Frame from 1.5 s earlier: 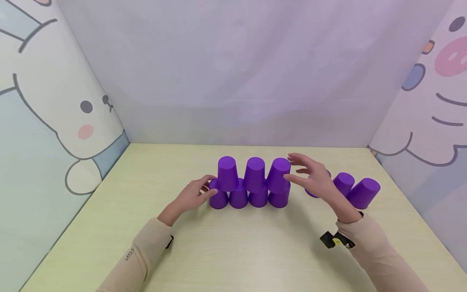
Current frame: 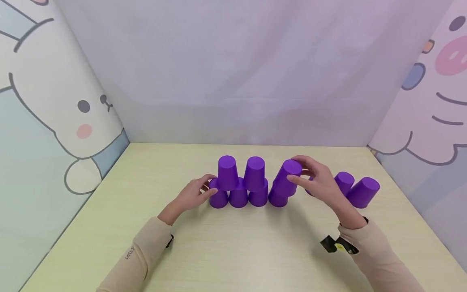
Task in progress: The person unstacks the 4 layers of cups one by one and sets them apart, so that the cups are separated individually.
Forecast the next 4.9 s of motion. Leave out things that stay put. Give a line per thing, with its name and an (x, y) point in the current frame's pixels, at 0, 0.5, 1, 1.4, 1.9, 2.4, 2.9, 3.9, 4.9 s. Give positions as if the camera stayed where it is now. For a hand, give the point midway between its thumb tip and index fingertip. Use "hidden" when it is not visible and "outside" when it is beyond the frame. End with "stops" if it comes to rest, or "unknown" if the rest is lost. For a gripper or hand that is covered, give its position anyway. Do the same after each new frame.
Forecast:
purple plastic cup: (287, 178) (298, 183) (307, 189) (314, 194) (320, 200) (323, 203) stops
right hand: (291, 169) (303, 174) (313, 180) (320, 185) (326, 191) (329, 195) (332, 194) (335, 190) (320, 176)

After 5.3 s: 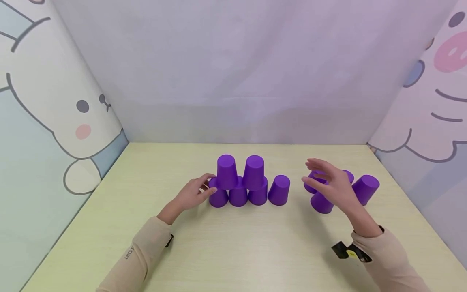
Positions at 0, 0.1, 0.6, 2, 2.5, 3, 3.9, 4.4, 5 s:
purple plastic cup: (254, 173) (254, 173) (254, 173) (254, 173) (254, 172) (258, 173) (272, 180) (282, 185) (296, 190)
right hand: (308, 170) (305, 170) (289, 168) (257, 162) (254, 164) (260, 165) (276, 172) (287, 176) (303, 183)

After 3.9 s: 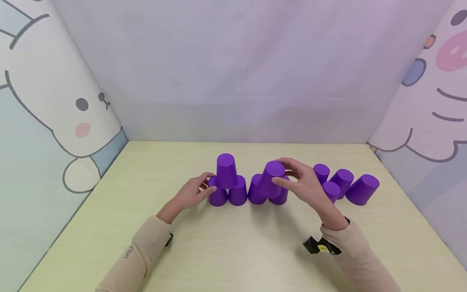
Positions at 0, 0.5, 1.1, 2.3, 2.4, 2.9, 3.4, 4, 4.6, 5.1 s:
purple plastic cup: (271, 179) (281, 184) (295, 190) (329, 202) (333, 203) (353, 204) (367, 206) (360, 205) (354, 205) (353, 204)
right hand: (275, 172) (287, 175) (303, 182) (342, 195) (345, 196) (365, 198) (377, 199) (370, 199) (365, 200) (365, 198)

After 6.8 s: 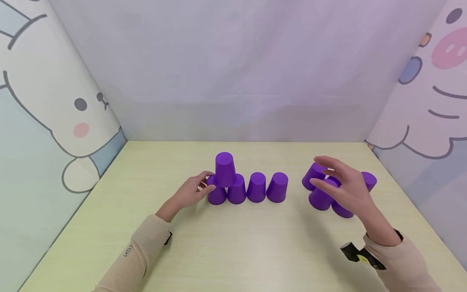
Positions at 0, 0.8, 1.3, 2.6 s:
right hand: (317, 171) (285, 164) (261, 157) (222, 157)

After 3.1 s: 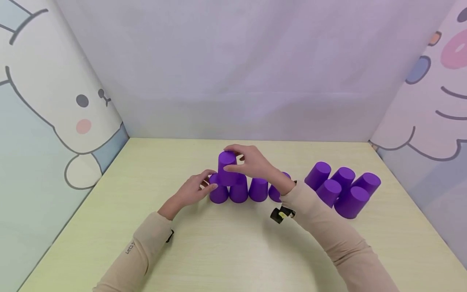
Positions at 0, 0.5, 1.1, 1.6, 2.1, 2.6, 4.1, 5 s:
purple plastic cup: (228, 168) (231, 166) (243, 167) (253, 177) (264, 185) (280, 192) (307, 202) (306, 204)
right hand: (223, 160) (230, 156) (242, 158) (254, 169) (268, 178) (283, 186) (311, 194) (313, 185)

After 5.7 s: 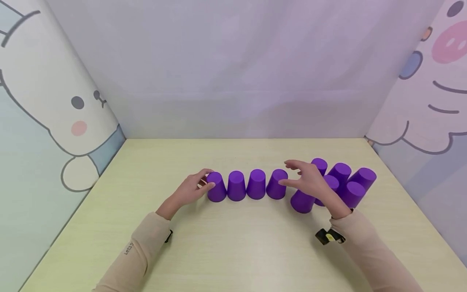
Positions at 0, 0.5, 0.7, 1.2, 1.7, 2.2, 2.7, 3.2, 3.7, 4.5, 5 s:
purple plastic cup: (277, 184) (277, 184) (277, 184) (279, 180) (281, 175) (290, 175) (305, 177) (330, 174) (360, 175) (392, 182) (389, 196)
right hand: (284, 173) (280, 178) (280, 178) (280, 174) (284, 168) (296, 167) (314, 168) (341, 167) (371, 167) (402, 175) (400, 190)

